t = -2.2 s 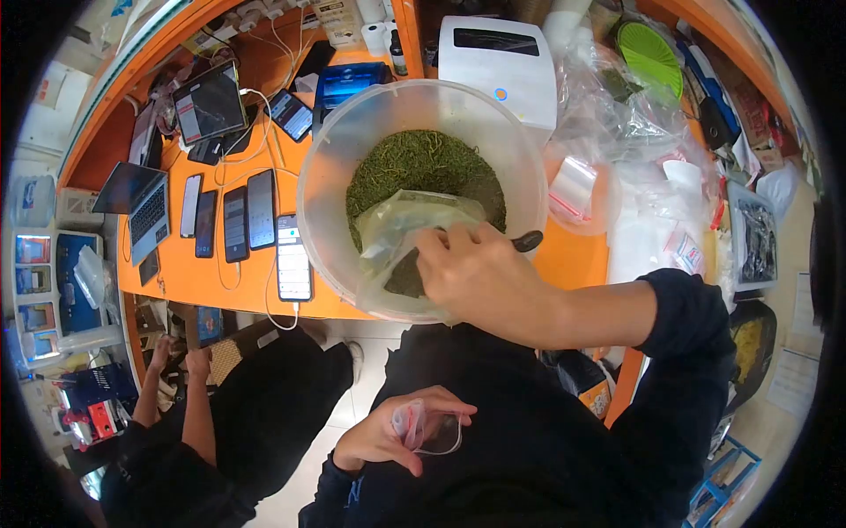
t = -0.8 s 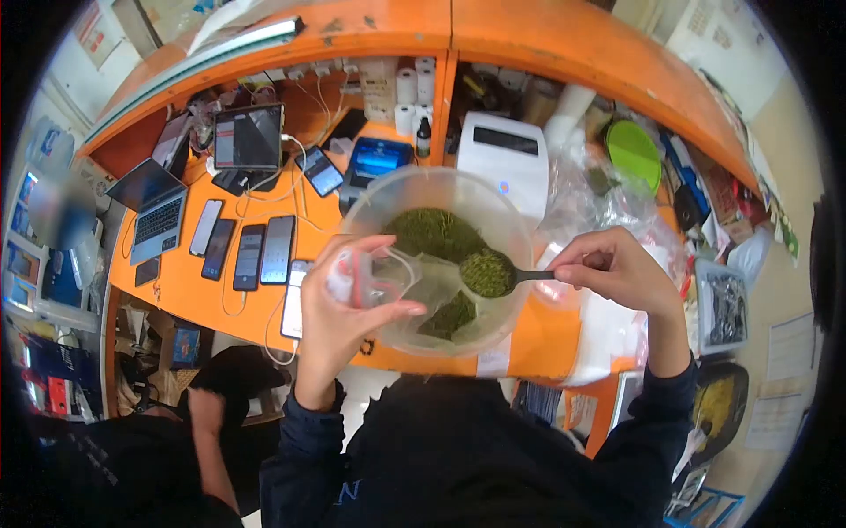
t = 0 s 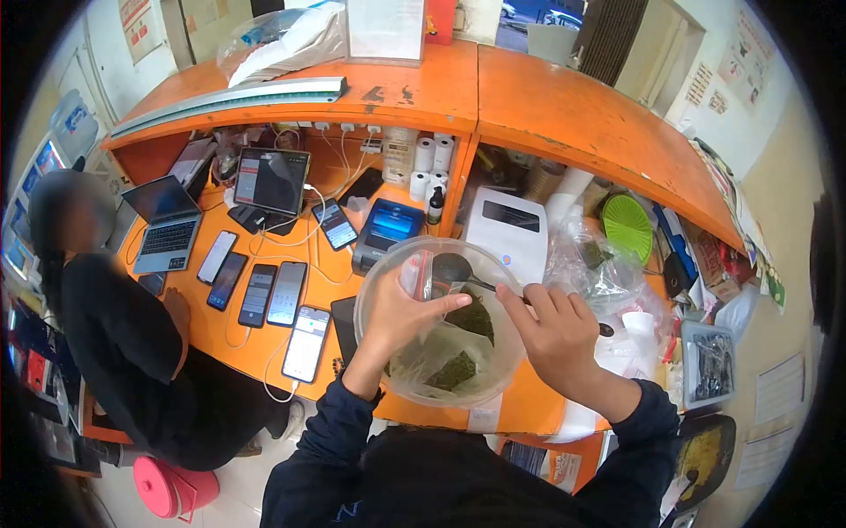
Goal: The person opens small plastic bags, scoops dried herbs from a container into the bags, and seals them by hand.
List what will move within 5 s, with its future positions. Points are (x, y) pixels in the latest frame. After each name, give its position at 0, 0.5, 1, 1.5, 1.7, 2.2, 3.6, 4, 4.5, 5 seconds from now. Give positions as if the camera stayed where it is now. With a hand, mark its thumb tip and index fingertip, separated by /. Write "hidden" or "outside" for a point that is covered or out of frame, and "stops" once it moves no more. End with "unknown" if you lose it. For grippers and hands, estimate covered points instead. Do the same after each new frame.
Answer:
black long-handled spoon: (496, 288) (500, 351) stops
stack of empty small zip bags: (412, 276) (408, 286) (385, 302) (415, 330) (386, 294) (383, 308) (295, 448) (331, 421) (369, 435) (249, 401)
small clear zip bag: (438, 284) (445, 287) (448, 302) (496, 325) (587, 268) hidden hidden hidden hidden hidden
small clear zip bag: hidden hidden hidden hidden hidden hidden (289, 426) (315, 374) (364, 394) (281, 400)
left hand: (470, 300)/(449, 263) (472, 314)/(434, 251) (424, 287)/(422, 282) (458, 308)/(457, 306) (419, 283)/(415, 271) (394, 295)/(394, 290) (304, 443)/(289, 439) (338, 407)/(316, 406) (400, 417)/(331, 385) (279, 414)/(251, 352)
right hand: (524, 311)/(512, 292) (456, 293)/(456, 277) (459, 292)/(456, 268) (535, 308)/(541, 283) (621, 258)/(630, 247) (461, 316)/(463, 301) (298, 425)/(294, 429) (337, 356)/(306, 325) (389, 389)/(373, 354) (488, 305)/(501, 298)

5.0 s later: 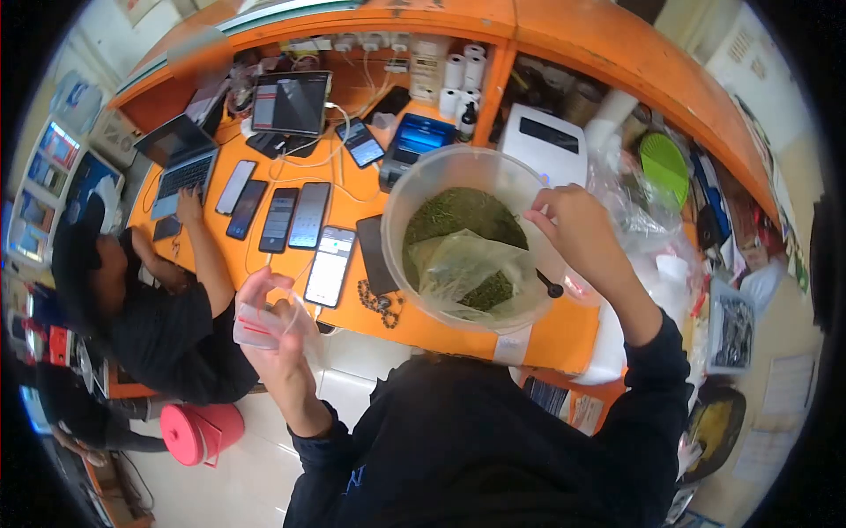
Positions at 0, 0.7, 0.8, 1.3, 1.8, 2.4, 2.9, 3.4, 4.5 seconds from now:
black long-handled spoon: (542, 277) (577, 275) (560, 309) (534, 301) (514, 294) (553, 270) (545, 199) (548, 194) (537, 283)
stack of empty small zip bags: (256, 326) (282, 312) (290, 306) (313, 307) (306, 312) (378, 273) (446, 208) (437, 203) (465, 287)
small clear zip bag: (293, 323) (314, 321) (320, 316) (339, 307) (340, 312) (418, 265) (478, 211) (473, 202) (546, 278)
left hand: (289, 339)/(262, 270) (267, 323)/(280, 261) (279, 321)/(289, 259) (322, 314)/(312, 266) (343, 323)/(307, 263) (451, 295)/(417, 227) (506, 233)/(480, 182) (504, 223)/(476, 170) (507, 260)/(506, 258)
right hand: (530, 218)/(544, 213) (613, 303)/(610, 283) (602, 323)/(596, 302) (529, 311)/(532, 310) (526, 287)/(520, 283) (591, 274)/(579, 271) (572, 219)/(570, 202) (549, 216)/(548, 192) (597, 266)/(615, 237)

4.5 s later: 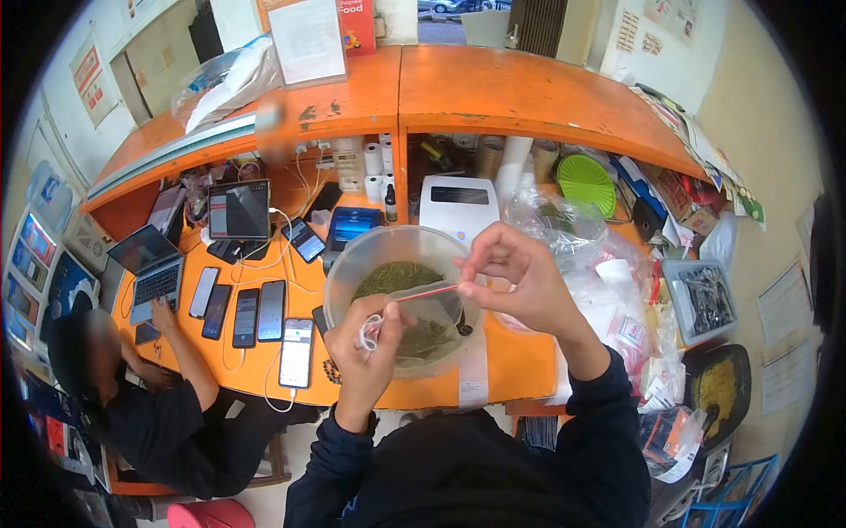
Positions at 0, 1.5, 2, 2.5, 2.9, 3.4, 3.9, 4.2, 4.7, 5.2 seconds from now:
black long-handled spoon: (463, 318) (463, 318) (463, 318) (463, 318) (463, 318) (463, 318) (469, 270) (479, 341) (447, 322) (443, 331)
stack of empty small zip bags: (370, 331) (260, 354) (312, 361) (344, 388) (327, 383) (321, 384) (240, 369) (251, 380) (259, 382) (270, 374)
small clear zip bag: hidden (304, 307) (329, 318) (358, 336) (353, 350) (344, 331) (282, 378) (288, 390) (296, 390) (304, 375)
left hand: (395, 305)/(397, 305) (265, 333)/(281, 330) (331, 335)/(336, 344) (379, 368)/(358, 378) (352, 346)/(341, 358) (380, 349)/(308, 311) (234, 371)/(233, 327) (245, 382)/(244, 346) (260, 387)/(255, 352) (293, 377)/(269, 345)
right hand: (464, 290)/(472, 264) (317, 278)/(334, 264) (334, 281)/(332, 259) (374, 379)/(364, 363) (353, 349)/(331, 323) (383, 288)/(378, 261) (447, 280)/(449, 271) (501, 334)/(493, 322) (435, 340)/(436, 334) (439, 333)/(437, 333)

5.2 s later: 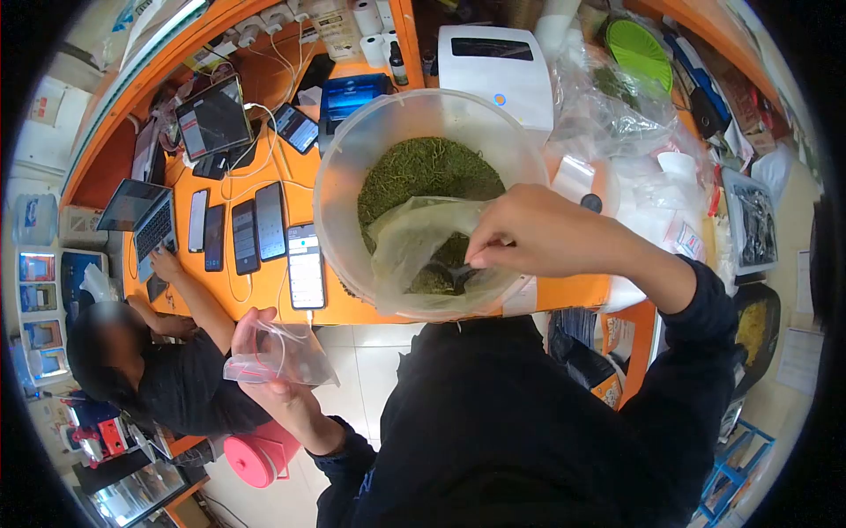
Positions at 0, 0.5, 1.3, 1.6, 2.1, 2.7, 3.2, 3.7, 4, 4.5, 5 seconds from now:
black long-handled spoon: (492, 257) (503, 240) (492, 147) (498, 117) (520, 242) stops
stack of empty small zip bags: (251, 368) (269, 348) (346, 178) (331, 184) (322, 221) (371, 233) (370, 272) (357, 292) (325, 231) (314, 293) (307, 283)
small clear zip bag: (296, 355) (312, 315) (394, 184) (385, 177) (400, 213) (429, 231) (432, 264) (487, 263) (646, 74) hidden hidden
left hand: (276, 384)/(248, 310) (345, 346)/(276, 268) (433, 185)/(348, 107) (432, 194)/(340, 111) (373, 189)/(371, 169) (402, 199)/(409, 188) (403, 225)/(402, 211) (414, 237)/(404, 222) (373, 204)/(363, 185) (294, 265)/(333, 181) (264, 259)/(293, 230)
right hand: (485, 261)/(482, 258) (515, 247)/(509, 237) (531, 178)/(495, 147) (489, 154)/(483, 112) (414, 176)/(408, 158) (431, 195)/(430, 136) (417, 233)/(425, 152) (574, 235)/(582, 149) (671, 72)/(667, 72) (354, 286)/(363, 264) (354, 182)/(385, 171)

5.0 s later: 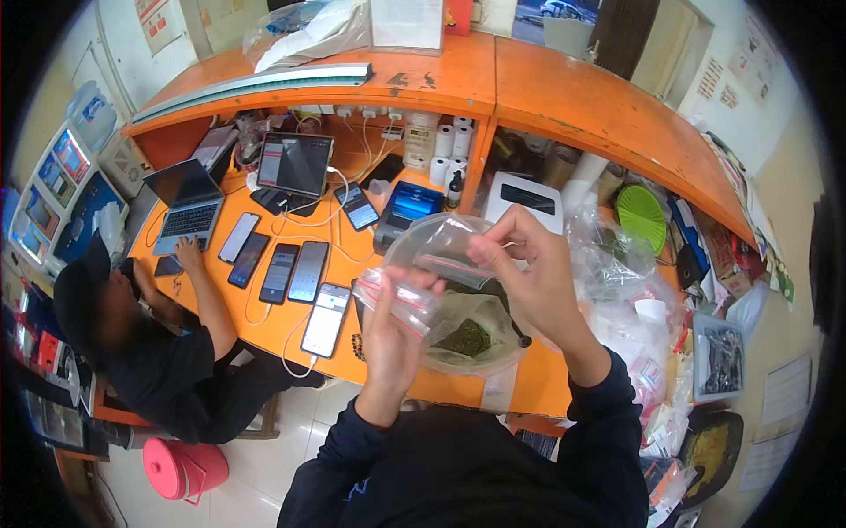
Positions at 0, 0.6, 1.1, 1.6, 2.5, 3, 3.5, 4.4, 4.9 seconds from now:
black long-handled spoon: (518, 331) (518, 331) (518, 331) (518, 331) (496, 290) (528, 338) (510, 319) (505, 319) (488, 336)
stack of empty small zip bags: (397, 302) (425, 320) (418, 365) (400, 374) (337, 349) (417, 352) (392, 329) (379, 372) (366, 367)
small clear zip bag: (449, 253) (483, 296) (465, 347) (443, 341) (362, 339) (423, 336) (405, 319) (393, 355) (391, 355)
large translucent bag of dried herbs: (467, 331) (467, 331) (467, 331) (467, 331) (467, 331) (467, 331) (463, 321) (466, 304) (476, 322)
left hand: (375, 276)/(402, 267) (449, 310)/(451, 316) (462, 355)/(452, 361) (432, 338)/(425, 346) (379, 350)/(341, 303) (434, 346)/(410, 320) (417, 328)/(401, 302) (429, 385)/(396, 332) (418, 377)/(373, 323)
right hand: (474, 249)/(484, 251) (516, 294)/(517, 286) (469, 385)/(470, 359) (454, 325)/(447, 289) (496, 305)/(493, 301) (560, 346)/(556, 336) (529, 315)/(522, 282) (510, 334)/(515, 329) (506, 334)/(508, 335)

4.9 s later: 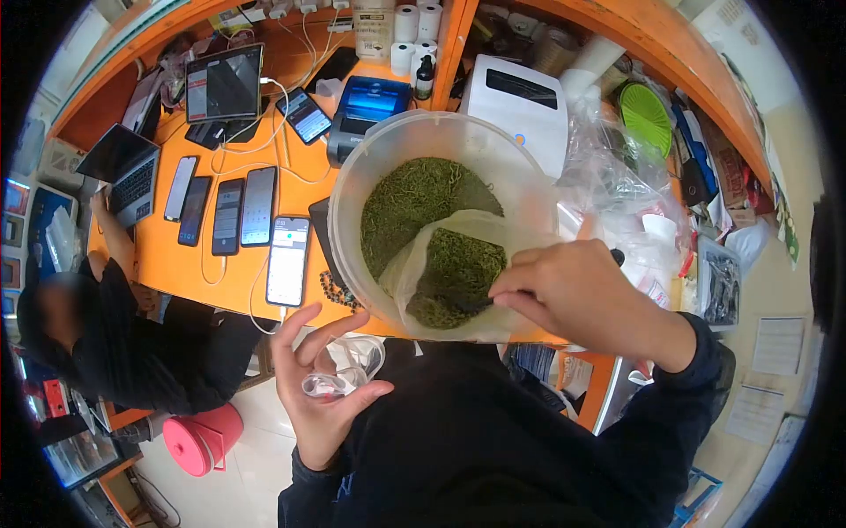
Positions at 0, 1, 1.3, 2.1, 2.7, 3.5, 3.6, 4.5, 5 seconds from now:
black long-handled spoon: (492, 301) (568, 239) (577, 208) hidden hidden hidden hidden hidden hidden
stack of empty small zip bags: (325, 384) (379, 286) (427, 230) (431, 239) (421, 315) (402, 297) (407, 294) (363, 281) (360, 278)
small clear zip bag: (357, 358) (427, 263) (473, 229) (471, 210) (556, 287) (683, 151) (660, 156) hidden hidden
small clear zip bag: hidden hidden hidden hidden hidden hidden hidden (435, 227) (425, 301)
left hand: (399, 388)/(323, 309) (462, 307)/(412, 224) (508, 267)/(461, 185) (522, 253)/(453, 163) (490, 275)/(492, 254) (416, 258)/(413, 216) (408, 258)/(421, 226) (334, 257)/(363, 205) (415, 276)/(376, 194)
right hand: (518, 301)/(520, 300) (614, 264)/(605, 252) (627, 235)/(627, 216) (494, 258)/(497, 228) (553, 303)/(541, 249) (706, 151)/(713, 151) (679, 154)/(685, 151) (498, 276)/(502, 169) (444, 294)/(408, 248)

